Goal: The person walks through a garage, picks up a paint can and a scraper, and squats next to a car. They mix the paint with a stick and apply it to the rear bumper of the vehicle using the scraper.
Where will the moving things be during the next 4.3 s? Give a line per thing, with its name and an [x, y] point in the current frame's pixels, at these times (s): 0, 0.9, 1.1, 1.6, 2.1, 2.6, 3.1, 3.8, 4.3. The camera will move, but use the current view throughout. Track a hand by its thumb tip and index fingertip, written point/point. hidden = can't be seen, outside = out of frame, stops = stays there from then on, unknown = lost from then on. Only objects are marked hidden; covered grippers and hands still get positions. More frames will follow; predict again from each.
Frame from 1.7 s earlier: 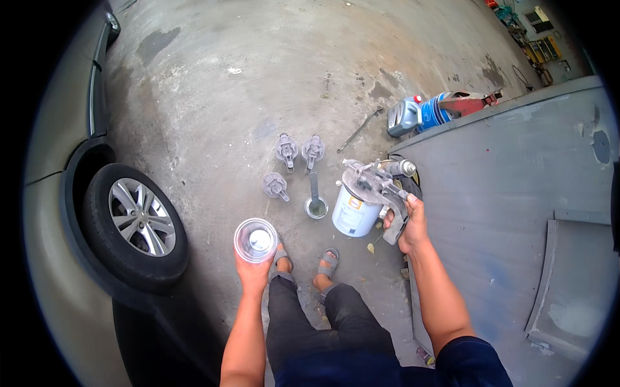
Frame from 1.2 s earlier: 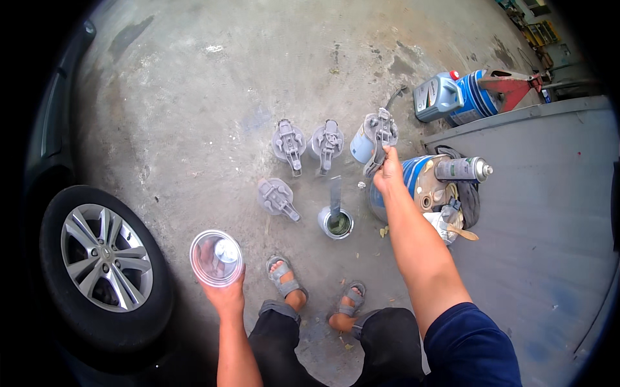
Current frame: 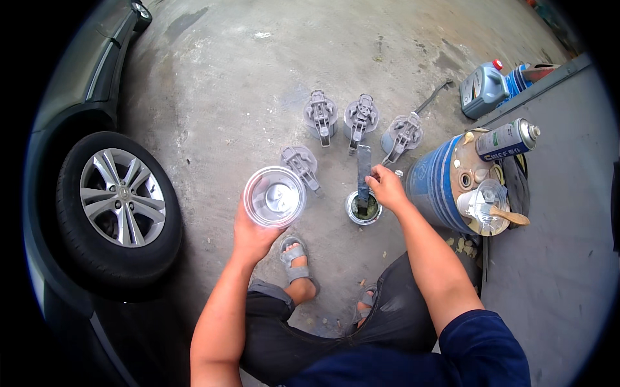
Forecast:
clear plastic mixing cup: [275, 196] [328, 216] [329, 218] [324, 222] stops
open white can of green paint: [363, 207] [363, 207] [363, 207] [363, 207] [363, 207] [373, 197] [361, 189] [251, 234] [241, 241]
long flat paint stirring stick: [363, 175] [381, 202] [382, 207] [383, 203] [398, 195] [406, 196] [414, 204] [293, 230] [273, 234]
left hand: [292, 222]/[260, 179] [331, 230]/[320, 213] [331, 232]/[320, 214] [340, 249]/[333, 248] [357, 220]/[348, 217] [373, 210]/[347, 201] [354, 206]/[325, 192] [255, 249]/[222, 240] [242, 248]/[218, 234]
right hand: [368, 179]/[373, 175] [382, 212]/[388, 207] [385, 212]/[390, 211] [386, 209]/[388, 207] [398, 204]/[402, 202] [405, 207]/[406, 204] [406, 209]/[409, 201] [298, 232]/[298, 228] [288, 232]/[287, 223]

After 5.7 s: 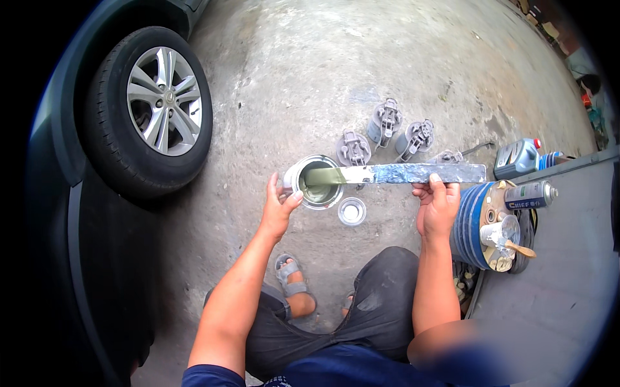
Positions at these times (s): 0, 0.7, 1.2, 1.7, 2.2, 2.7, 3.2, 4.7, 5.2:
open white can of green paint: [314, 182] [320, 197] [326, 209] [328, 205] [332, 203] [333, 202] [335, 201] [328, 203] [323, 207]
long flat paint stirring stick: [395, 174] [394, 193] [392, 210] [394, 208] [399, 212] [403, 215] [405, 217] [396, 214] [393, 210]
left hand: [298, 194]/[274, 174] [321, 210]/[287, 186] [331, 225]/[294, 196] [338, 222]/[300, 192] [340, 223]/[306, 189] unknown
right hand: [434, 175]/[434, 171] [400, 200]/[400, 194] [390, 216]/[390, 210] [390, 215]/[390, 209] [395, 218]/[394, 214] [401, 220]/[399, 215] [402, 222]/[401, 218] [396, 221]/[395, 218] [415, 214]/[413, 213]

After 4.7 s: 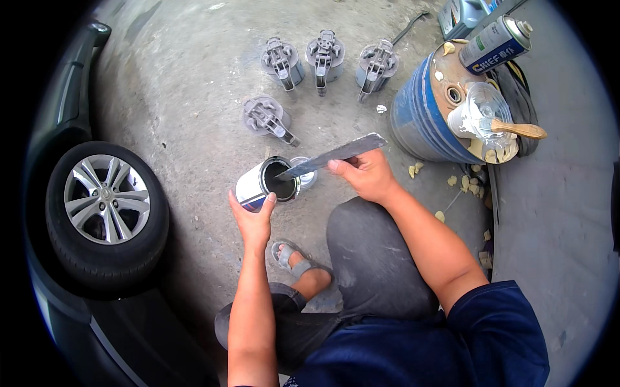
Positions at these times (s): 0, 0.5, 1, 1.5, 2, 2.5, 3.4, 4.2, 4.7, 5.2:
clear plastic mixing cup: [304, 173] [304, 173] [304, 173] [304, 173] [304, 173] [304, 173] [304, 173] [307, 165] [295, 162] [265, 182]
open white can of green paint: [267, 184] [269, 188] [270, 188] [270, 189] [273, 187] [270, 191] [247, 179] stops
long flat paint stirring stick: [329, 158] [331, 152] [333, 155] [362, 145] [350, 168] [336, 178] [312, 171] [314, 164] [288, 156] [255, 154]
left hand: [270, 196]/[230, 191] [261, 202]/[236, 199] [255, 204]/[242, 196] [255, 205]/[250, 196] [256, 204]/[254, 195] [252, 202]/[256, 194] [253, 206]/[261, 202] [324, 175]/[300, 162] [317, 169]/[286, 151] [290, 194]/[256, 162]
right hand: [333, 166]/[332, 163] [358, 142]/[357, 141] [368, 142]/[368, 143] [401, 135]/[399, 131] [368, 173]/[368, 166] [340, 183]/[334, 174] [319, 175]/[313, 169] [317, 168]/[309, 162] [301, 164]/[284, 158] [263, 177]/[238, 169]

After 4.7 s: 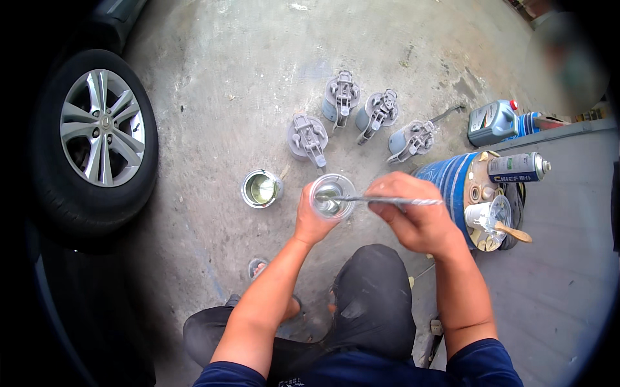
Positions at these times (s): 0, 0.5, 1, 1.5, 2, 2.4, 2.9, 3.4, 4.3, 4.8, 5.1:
clear plastic mixing cup: [332, 196] [318, 210] [299, 219] [301, 227] [294, 231] [297, 235] [285, 233] [293, 226] [313, 246] [301, 224] [267, 207]
long flat paint stirring stick: [378, 200] [438, 208] [408, 291] [440, 191] [453, 221] [447, 179] [476, 215] [451, 218] [477, 193] [529, 189] [435, 155]
left hand: [342, 209]/[323, 182] [325, 225]/[310, 184] [308, 236]/[296, 188] [307, 243]/[300, 193] [298, 254]/[298, 194] [297, 256]/[301, 196] [294, 248]/[285, 186] [304, 247]/[293, 183] [310, 267]/[324, 206] [314, 236]/[302, 182] [305, 212]/[261, 164]
right hand: [384, 211]/[378, 202] [426, 224]/[424, 213] [404, 273]/[395, 272] [438, 228]/[439, 208] [446, 240]/[443, 217] [448, 213]/[449, 183] [475, 220]/[480, 189] [435, 247]/[430, 222] [473, 229]/[466, 204] [548, 208]/[545, 172] [492, 151]/[484, 142]

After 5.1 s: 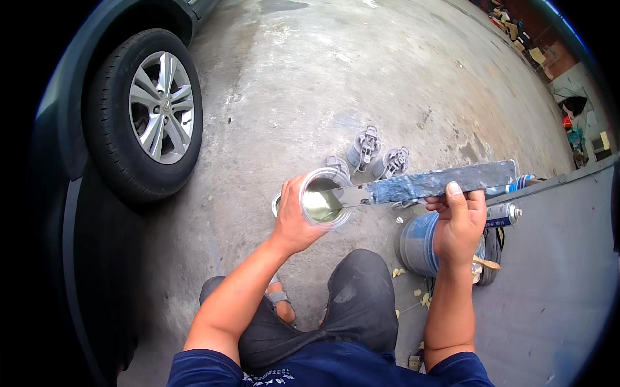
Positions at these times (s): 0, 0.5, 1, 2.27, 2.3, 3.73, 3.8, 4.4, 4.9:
clear plastic mixing cup: [325, 198] [321, 198] [325, 203] [326, 211] [326, 211] [316, 205] [315, 206] [301, 203] [298, 206]
long flat paint stirring stick: [421, 186] [409, 188] [410, 187] [400, 187] [396, 189] [387, 200] [384, 199] [397, 190] [384, 203]
left hand: [336, 216]/[320, 176] [330, 219]/[312, 176] [330, 227]/[315, 181] [337, 244]/[325, 187] [337, 244]/[325, 188] [329, 237]/[318, 185] [328, 237]/[317, 185] [313, 236]/[302, 182] [308, 240]/[299, 185]
right hand: [453, 185]/[451, 181] [481, 184]/[478, 188] [477, 182]/[474, 186] [458, 176]/[455, 179] [455, 177]/[452, 180] [449, 197]/[443, 181] [443, 197]/[438, 183] [452, 193]/[444, 182] [429, 203]/[423, 195]

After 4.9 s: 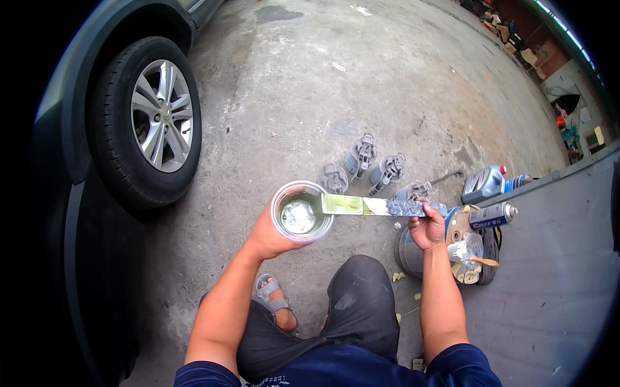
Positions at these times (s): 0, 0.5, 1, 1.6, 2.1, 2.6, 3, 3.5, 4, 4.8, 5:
clear plastic mixing cup: [301, 211] [299, 208] [297, 202] [290, 197] [291, 204] [292, 202] [295, 201] [303, 203] [312, 210] [307, 205] [288, 199]
long flat paint stirring stick: [384, 207] [383, 205] [405, 186] [404, 189] [372, 199] [374, 213] [380, 203] [410, 195] [388, 186] [394, 147] [333, 125]
left hand: [312, 243]/[302, 190] [312, 237]/[300, 187] [310, 231]/[300, 185] [302, 229]/[294, 182] [305, 233]/[295, 186] [307, 233]/[297, 185] [308, 232]/[295, 180] [313, 230]/[301, 184] [317, 235]/[310, 191] [316, 234]/[306, 187] [302, 224]/[290, 178]
right hand: [426, 206]/[421, 198] [430, 203]/[423, 196] [461, 202]/[452, 187] [485, 212]/[469, 204] [438, 217]/[432, 199] [429, 217]/[421, 206] [442, 207]/[432, 193] [465, 200]/[460, 181] [369, 199]/[374, 181] [433, 210]/[438, 163] [473, 224]/[490, 194]

